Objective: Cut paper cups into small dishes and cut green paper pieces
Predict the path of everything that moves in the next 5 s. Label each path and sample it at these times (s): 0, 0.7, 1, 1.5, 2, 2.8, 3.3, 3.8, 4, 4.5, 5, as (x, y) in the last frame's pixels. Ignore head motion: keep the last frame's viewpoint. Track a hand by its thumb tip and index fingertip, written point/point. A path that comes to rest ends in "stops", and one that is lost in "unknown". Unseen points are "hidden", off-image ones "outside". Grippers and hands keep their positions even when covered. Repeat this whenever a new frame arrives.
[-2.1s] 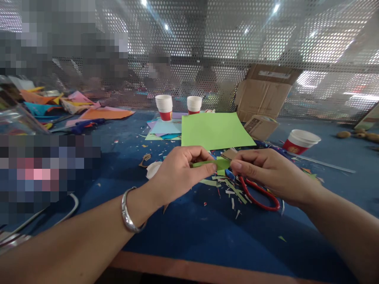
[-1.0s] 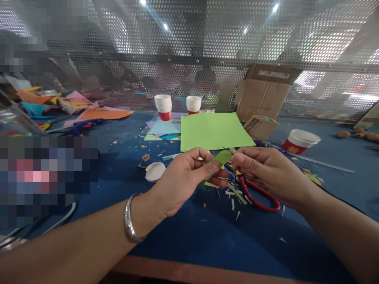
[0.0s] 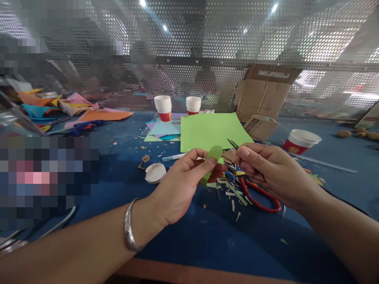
green paper strip with rounded tip: (211, 160) (202, 160) (216, 170) (203, 158) (207, 161) (210, 163) (210, 164) (210, 162) (210, 162) (198, 157) (217, 166)
green paper strip with pointed tip: hidden (212, 170) hidden hidden hidden hidden hidden hidden hidden (205, 160) (220, 188)
small metal thread snips: (235, 146) (232, 165) (231, 165) (237, 168) (231, 178) (228, 181) (229, 180) (227, 180) (227, 181) (233, 170) (236, 153)
left hand: (218, 156)/(214, 159) (206, 148)/(208, 153) (223, 166)/(223, 166) (214, 150)/(209, 156) (216, 154)/(212, 159) (222, 158)/(213, 160) (222, 158)/(214, 160) (220, 157)/(215, 158) (221, 157)/(215, 160) (207, 144)/(201, 151) (224, 169)/(217, 175)
right hand: (239, 149)/(241, 167) (217, 175)/(224, 180) (221, 173)/(226, 179) (221, 177)/(222, 167) (218, 186)/(221, 181) (217, 187)/(224, 188) (217, 185)/(227, 190) (215, 185)/(226, 189) (215, 184)/(225, 189) (219, 177)/(226, 178) (226, 161)/(226, 171)

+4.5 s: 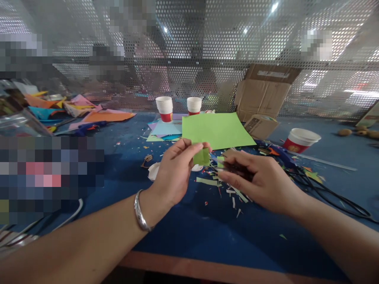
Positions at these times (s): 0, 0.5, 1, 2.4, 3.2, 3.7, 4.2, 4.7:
green paper strip with rounded tip: (199, 155) (217, 163) (217, 245) stops
green paper strip with pointed tip: (205, 158) (221, 184) (224, 175) (227, 170) (219, 169) (223, 166) stops
small metal thread snips: (233, 167) (235, 151) (235, 154) hidden (234, 156) (228, 149) hidden hidden
left hand: (207, 143)/(202, 149) (224, 166)/(218, 172) (229, 177)/(220, 165) (231, 164)/(225, 170) (227, 172)/(221, 165) (228, 161)/(220, 167) (228, 163)/(224, 164) (228, 162)/(221, 167)
right hand: (219, 174)/(226, 175) (226, 159)/(226, 168) (228, 160)/(230, 167) (227, 155)/(237, 175) (225, 163)/(229, 172) (230, 153)/(233, 169) (226, 158)/(236, 175) (228, 154)/(236, 174)

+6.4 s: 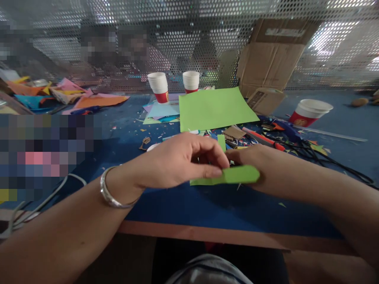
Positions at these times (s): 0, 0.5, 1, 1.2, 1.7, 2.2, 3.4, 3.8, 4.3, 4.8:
green paper strip with rounded tip: (233, 175) (220, 146) (213, 170) (216, 177) (210, 193) stops
blue pen: hidden hidden hidden hidden (229, 150) (229, 150) (229, 150) (227, 149) (226, 125) (249, 142)
left hand: (223, 175)/(226, 172) (215, 150)/(215, 147) (215, 166)/(215, 158) (210, 177)/(212, 172) (205, 177)/(208, 177) (197, 177)/(193, 175) (198, 198)/(215, 197) (204, 194)/(211, 198) (196, 151)/(206, 148) (218, 137)/(220, 138)
right hand: (226, 169)/(231, 173) (230, 153)/(222, 139) (223, 162)/(240, 174) (229, 163)/(243, 173) (243, 170)/(245, 168) (259, 174)/(261, 169) (263, 164)/(264, 172) (225, 149)/(224, 149) (233, 131)/(231, 127) (238, 141)/(234, 136)

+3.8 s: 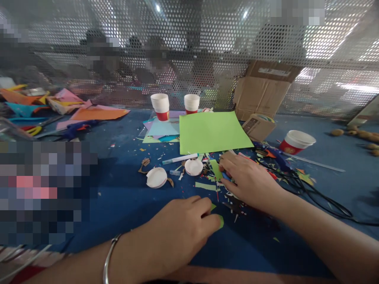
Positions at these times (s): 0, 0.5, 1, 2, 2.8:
blue pen: (226, 176) (226, 156) (249, 184) (261, 230) (257, 228)
left hand: (205, 228)/(211, 233) (200, 187)/(209, 183) (222, 177)/(222, 174) (214, 228)/(217, 214) (214, 228)/(217, 214)
right hand: (225, 177)/(224, 177) (233, 164)/(231, 160) (240, 184)/(236, 179) (258, 224)/(249, 225) (249, 225)/(242, 226)

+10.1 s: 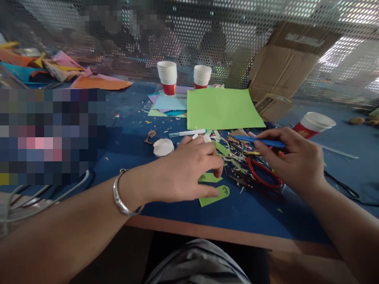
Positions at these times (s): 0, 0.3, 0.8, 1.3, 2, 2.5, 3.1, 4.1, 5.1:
green paper strip with rounded tip: (216, 196) (217, 194) (217, 194) (214, 197) (222, 202) (229, 160) (224, 168) stops
blue pen: (258, 141) (268, 154) (270, 151) (259, 143) (247, 146) (243, 144) stops
small brown cardboard piece: (239, 134) (239, 134) (239, 134) (239, 134) (239, 134) (239, 134) (239, 134) (229, 141) (207, 118)
left hand: (222, 193)/(215, 178) (221, 203)/(214, 184) (222, 207)/(211, 189) (215, 179)/(207, 170) (218, 207)/(213, 200) (222, 165)/(220, 161) (199, 119)/(201, 118) (224, 132)/(222, 133) (209, 121)/(201, 118)
right hand: (258, 143)/(258, 139) (262, 152)/(264, 151) (265, 148)/(265, 147) (257, 144)/(257, 141) (257, 147)/(255, 149) (236, 164)/(235, 162) (232, 160)/(239, 170) (243, 148)/(240, 146) (258, 165)/(256, 159)

